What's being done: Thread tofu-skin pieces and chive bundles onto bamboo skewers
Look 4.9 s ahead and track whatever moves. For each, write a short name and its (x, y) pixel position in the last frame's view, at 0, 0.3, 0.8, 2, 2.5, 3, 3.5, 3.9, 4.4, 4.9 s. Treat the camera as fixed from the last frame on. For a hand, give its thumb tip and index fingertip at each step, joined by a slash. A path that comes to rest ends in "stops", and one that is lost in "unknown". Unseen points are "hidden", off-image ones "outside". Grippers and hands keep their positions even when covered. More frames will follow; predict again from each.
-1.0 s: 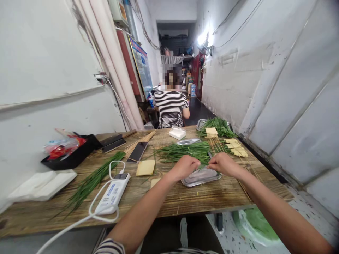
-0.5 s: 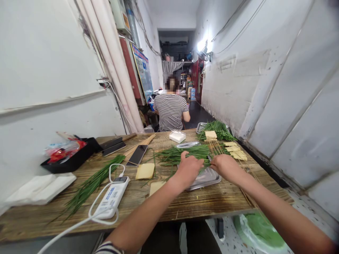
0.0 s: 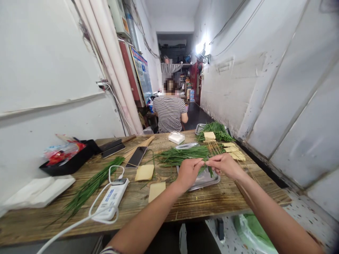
small bundle of green chives: (205, 167) (204, 167) (202, 170) (187, 177) (187, 173) (185, 167) (176, 190) (165, 188) (154, 186) hidden
left hand: (204, 161)/(207, 165) (204, 160)/(206, 168) (202, 162)/(204, 173) (191, 173)/(194, 181) (186, 166)/(190, 173) (183, 161)/(190, 162) (191, 174)/(185, 182) (169, 184)/(167, 189) (150, 190)/(156, 183) (154, 193)/(158, 193)
right hand: (205, 163)/(210, 168) (202, 164)/(208, 170) (198, 166)/(201, 172) (198, 171)/(200, 176) (197, 165)/(198, 170) (190, 174)/(188, 170) (189, 180)/(179, 171) (173, 185)/(169, 185) (160, 187)/(159, 191) (160, 193)/(160, 194)

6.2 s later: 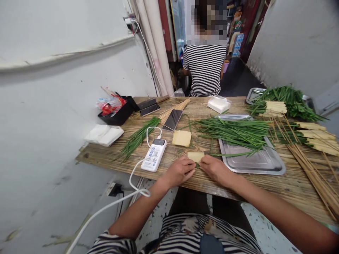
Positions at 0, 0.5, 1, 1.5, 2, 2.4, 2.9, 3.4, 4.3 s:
right hand: (200, 167)/(202, 171) (201, 168)/(202, 172) (200, 166)/(201, 171) (201, 165)/(201, 169) (202, 166)/(201, 169) (200, 166)/(201, 168) (208, 169)/(203, 165) (200, 170)/(198, 169) (198, 165)/(202, 171)

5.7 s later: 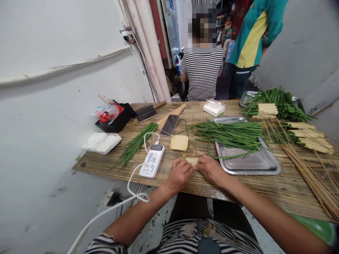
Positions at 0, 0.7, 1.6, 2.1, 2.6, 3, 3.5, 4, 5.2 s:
pale yellow tofu-skin piece: (192, 162) (195, 162) (194, 160) (195, 161) (194, 162) (194, 162) (194, 161) (194, 160) (198, 157)
left hand: (192, 172)/(195, 168) (192, 167)/(195, 169) (193, 168)/(195, 169) (194, 165)/(194, 168) (193, 167)/(194, 165) (192, 163)/(193, 167) (193, 161)/(191, 168) (194, 164)/(196, 164) (196, 160)/(198, 160)
right hand: (194, 166)/(193, 161) (197, 169)/(198, 171) (197, 167)/(199, 171) (198, 168)/(197, 169) (197, 163)/(199, 169) (198, 168)/(196, 166) (198, 166)/(196, 164) (196, 161)/(199, 166) (247, 155)/(242, 152)

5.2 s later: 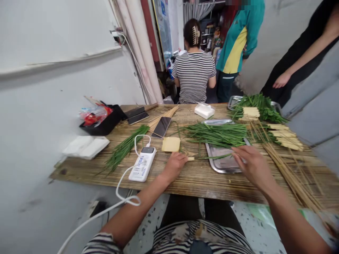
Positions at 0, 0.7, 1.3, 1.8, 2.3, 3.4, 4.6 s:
thin bamboo skewer: hidden (296, 173) (305, 186) (323, 202) (269, 203) (200, 176) (200, 176)
right hand: (232, 154)/(228, 151) (301, 186)/(301, 195) (312, 195)/(312, 201) (337, 217)/(332, 218) (268, 223)/(259, 200) (214, 198)/(207, 187) (212, 197)/(203, 186)

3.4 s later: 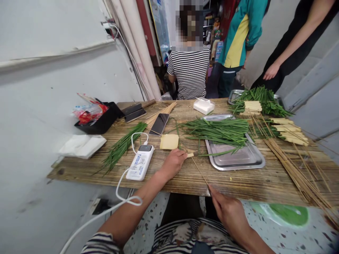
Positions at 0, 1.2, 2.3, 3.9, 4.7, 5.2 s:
pale yellow tofu-skin piece: (188, 155) (188, 156) (189, 154) (234, 154) stops
thin bamboo skewer: (201, 174) (200, 173) (196, 166) (251, 169) (258, 179) (258, 179)
pale yellow tofu-skin piece: (169, 141) (169, 141) (169, 141) (169, 141) (168, 142) (183, 163)
left hand: (187, 157)/(188, 158) (187, 157)/(189, 158) (187, 157)/(190, 157) (226, 155)/(226, 153) (168, 164)/(171, 161) (176, 172)/(180, 163)
right hand: (216, 196)/(208, 185) (213, 195)/(204, 184) (204, 180)/(199, 172) (264, 184)/(258, 172) (176, 147)/(177, 150) (190, 170)/(188, 170)

